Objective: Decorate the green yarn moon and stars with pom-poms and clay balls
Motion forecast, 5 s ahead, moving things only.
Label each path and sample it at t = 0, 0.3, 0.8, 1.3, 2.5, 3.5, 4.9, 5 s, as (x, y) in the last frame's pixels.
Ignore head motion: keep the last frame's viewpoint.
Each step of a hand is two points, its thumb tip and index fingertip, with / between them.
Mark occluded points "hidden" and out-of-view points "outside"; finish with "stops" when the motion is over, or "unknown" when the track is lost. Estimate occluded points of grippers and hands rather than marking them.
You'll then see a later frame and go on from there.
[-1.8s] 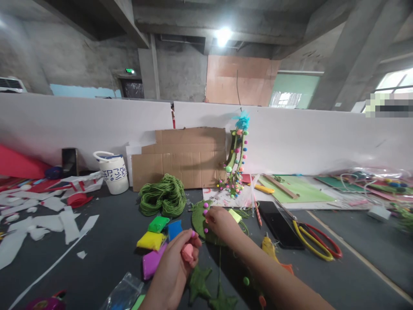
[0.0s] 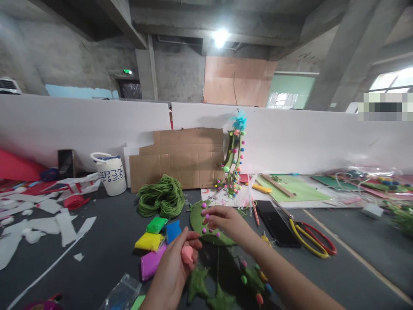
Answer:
right hand: (207, 221)/(203, 219) (220, 217)/(214, 215) (211, 222)/(209, 220) (207, 222)/(207, 219) (208, 220)/(209, 218) (206, 222)/(207, 219) (207, 226)/(204, 229) (207, 226)/(204, 227)

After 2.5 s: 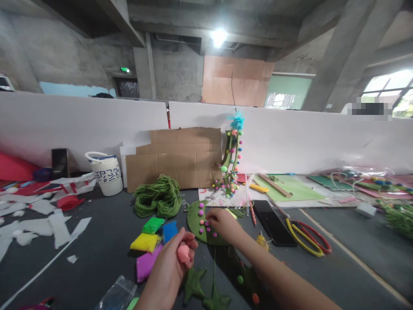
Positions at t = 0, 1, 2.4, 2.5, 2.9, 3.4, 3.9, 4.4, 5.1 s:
small purple clay ball: (201, 231) (201, 231) (199, 229) (199, 228) (192, 237) stops
small pink clay ball: hidden hidden hidden hidden hidden (188, 233) (190, 233) (192, 234) (200, 227)
left hand: (188, 230)/(193, 237) (188, 231)/(194, 238) (187, 230)/(192, 236) (187, 230)/(191, 235) (193, 236)/(192, 235) stops
right hand: (205, 220)/(206, 218) (203, 222)/(204, 219) (204, 226)/(201, 229) (204, 226)/(201, 227) (196, 237)/(193, 236) (204, 227)/(199, 221) (207, 223)/(201, 223) (197, 232)/(192, 231) (202, 229)/(200, 225)

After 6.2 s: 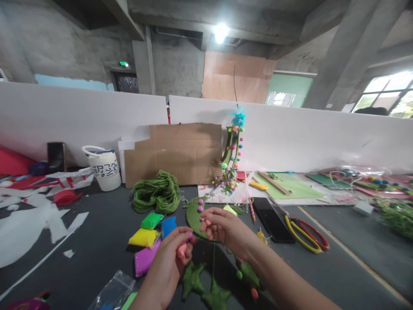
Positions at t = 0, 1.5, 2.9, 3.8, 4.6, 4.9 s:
pink clay lump: (182, 250) (182, 251) (182, 250) (185, 236) stops
small purple clay ball: (191, 238) (191, 237) (189, 239) (183, 256) hidden hidden
left hand: (192, 232)/(190, 232) (192, 233)/(191, 233) (192, 232)/(190, 234) (180, 224)/(193, 224) (167, 221)/(188, 223) (165, 222)/(185, 222)
right hand: (208, 219)/(204, 217) (203, 219)/(206, 219) (204, 226)/(203, 222) (181, 258)/(173, 261) outside/(168, 264) outside/(167, 264)

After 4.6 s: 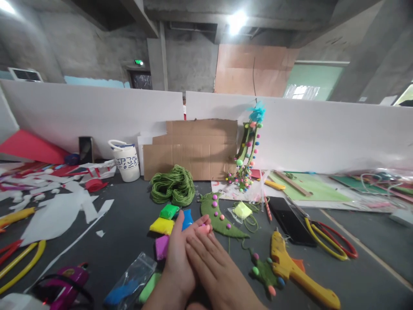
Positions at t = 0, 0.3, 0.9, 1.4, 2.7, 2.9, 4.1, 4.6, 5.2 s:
pink clay lump: (203, 229) (201, 230) (201, 231) (196, 228) (193, 229) (191, 227) (195, 227) (200, 225) (197, 224)
small purple clay ball: hidden hidden (198, 253) (217, 214) (203, 213) (198, 216) stops
left hand: (184, 213)/(204, 216) (183, 213)/(201, 215) (188, 214)/(205, 215) (184, 213)/(199, 211) (184, 214)/(199, 211) (182, 213)/(196, 210) (196, 221)/(198, 216) (180, 210)/(199, 210) (178, 209)/(195, 210)
right hand: (191, 296)/(187, 251) (187, 296)/(186, 251) (197, 262)/(193, 258) (217, 218)/(212, 216) (206, 213)/(206, 214) (202, 215)/(203, 216) (207, 228)/(201, 227) (187, 300)/(181, 251) (185, 288)/(179, 247)

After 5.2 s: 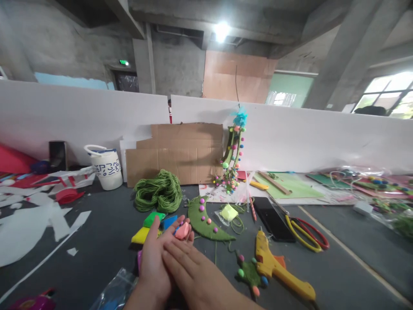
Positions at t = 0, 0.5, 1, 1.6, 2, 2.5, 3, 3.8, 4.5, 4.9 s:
pink clay lump: (183, 231) (173, 226) (166, 225) (167, 226) (170, 224) (203, 239) (215, 252) (221, 257) (199, 242) (189, 236)
left hand: (162, 217)/(181, 216) (157, 215)/(174, 212) (153, 215)/(167, 211) (156, 215)/(168, 212) (167, 221)/(171, 215) (202, 234)/(200, 231) (218, 245)/(214, 248) (219, 248)/(220, 268) (195, 230)/(207, 233) (183, 225)/(195, 230)
right hand: (169, 302)/(163, 258) (192, 236)/(186, 237) (188, 227)/(182, 231) (186, 229)/(187, 235) (190, 219)/(187, 223) (208, 243)/(204, 240) (215, 254)/(215, 253) (221, 258)/(221, 264) (201, 281)/(193, 283) outside/(181, 273)

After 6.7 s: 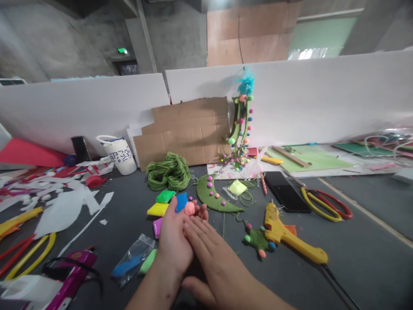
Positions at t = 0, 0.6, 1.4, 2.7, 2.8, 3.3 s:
pink clay lump: (190, 208) (191, 210) (190, 210) (194, 211) stops
yellow hot glue gun: (286, 236) (286, 236) (286, 236) (275, 208) (290, 226) (290, 226)
left hand: (177, 199)/(192, 202) (178, 198)/(193, 204) (193, 203)/(195, 204) (196, 206)/(197, 204) (198, 206)/(200, 207) (187, 201)/(200, 205)
right hand: (182, 294)/(183, 232) (181, 303)/(180, 237) (189, 269)/(188, 227) (282, 233)/(263, 224) (244, 243)/(222, 230) (192, 299)/(187, 236)

